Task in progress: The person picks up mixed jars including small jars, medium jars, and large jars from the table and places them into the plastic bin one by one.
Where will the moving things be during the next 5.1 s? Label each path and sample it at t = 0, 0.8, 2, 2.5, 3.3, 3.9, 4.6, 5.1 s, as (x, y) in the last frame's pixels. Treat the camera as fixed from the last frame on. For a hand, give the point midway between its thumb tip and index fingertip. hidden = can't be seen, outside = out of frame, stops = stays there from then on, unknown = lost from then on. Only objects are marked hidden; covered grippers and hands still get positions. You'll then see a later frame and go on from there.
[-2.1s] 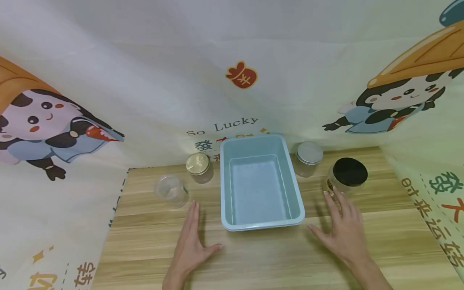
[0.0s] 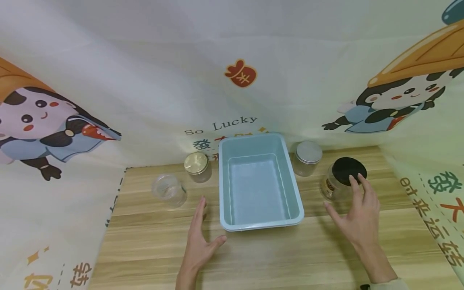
left hand: (213, 211) (217, 209) (224, 203) stops
right hand: (325, 186) (328, 183) (334, 179) (334, 177) (334, 176) (338, 172) stops

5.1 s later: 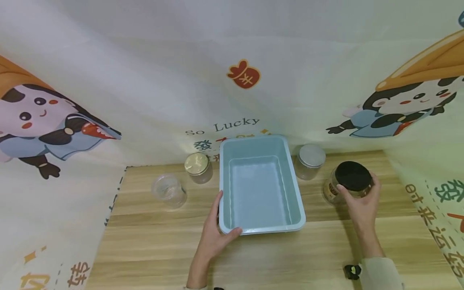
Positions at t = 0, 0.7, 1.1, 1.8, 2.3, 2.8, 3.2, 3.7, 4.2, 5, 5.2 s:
large clear jar with black lid: (347, 182) (347, 182) (347, 181) (349, 185) (351, 186) (348, 187) (345, 186) (340, 187) (336, 186) (327, 185) (324, 185)
right hand: (338, 175) (336, 175) (336, 175) (339, 175) (340, 173) (337, 172) (331, 172) (325, 173) (320, 175) (308, 176) (305, 176)

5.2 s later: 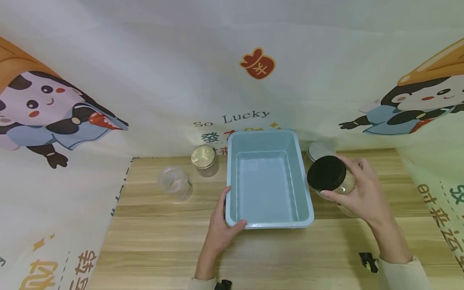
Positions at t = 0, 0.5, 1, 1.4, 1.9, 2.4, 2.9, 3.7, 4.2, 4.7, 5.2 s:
large clear jar with black lid: (336, 183) (333, 181) (330, 178) (323, 175) (314, 176) (307, 175) (299, 177) (287, 179) (279, 182) (275, 184) (272, 188)
right hand: (316, 173) (312, 173) (308, 171) (301, 170) (291, 170) (281, 172) (275, 173) (262, 176) (252, 179) (248, 180) (245, 185)

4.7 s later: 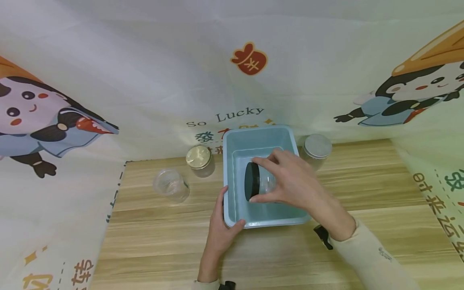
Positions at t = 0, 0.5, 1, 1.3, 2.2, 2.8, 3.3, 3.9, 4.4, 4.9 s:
large clear jar with black lid: (273, 182) (271, 186) (269, 186) (268, 189) (269, 189) (269, 191) stops
right hand: (245, 179) (242, 184) (241, 186) (241, 188) (241, 188) (241, 189) (241, 190) (242, 189) (242, 188) (246, 184)

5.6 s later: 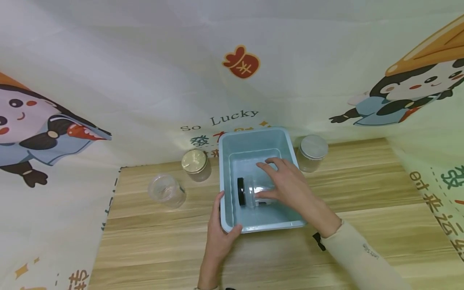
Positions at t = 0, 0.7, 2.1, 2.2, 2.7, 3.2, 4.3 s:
right hand: (249, 178) (254, 175) (277, 166) (277, 166) (283, 165) (292, 162) (304, 155)

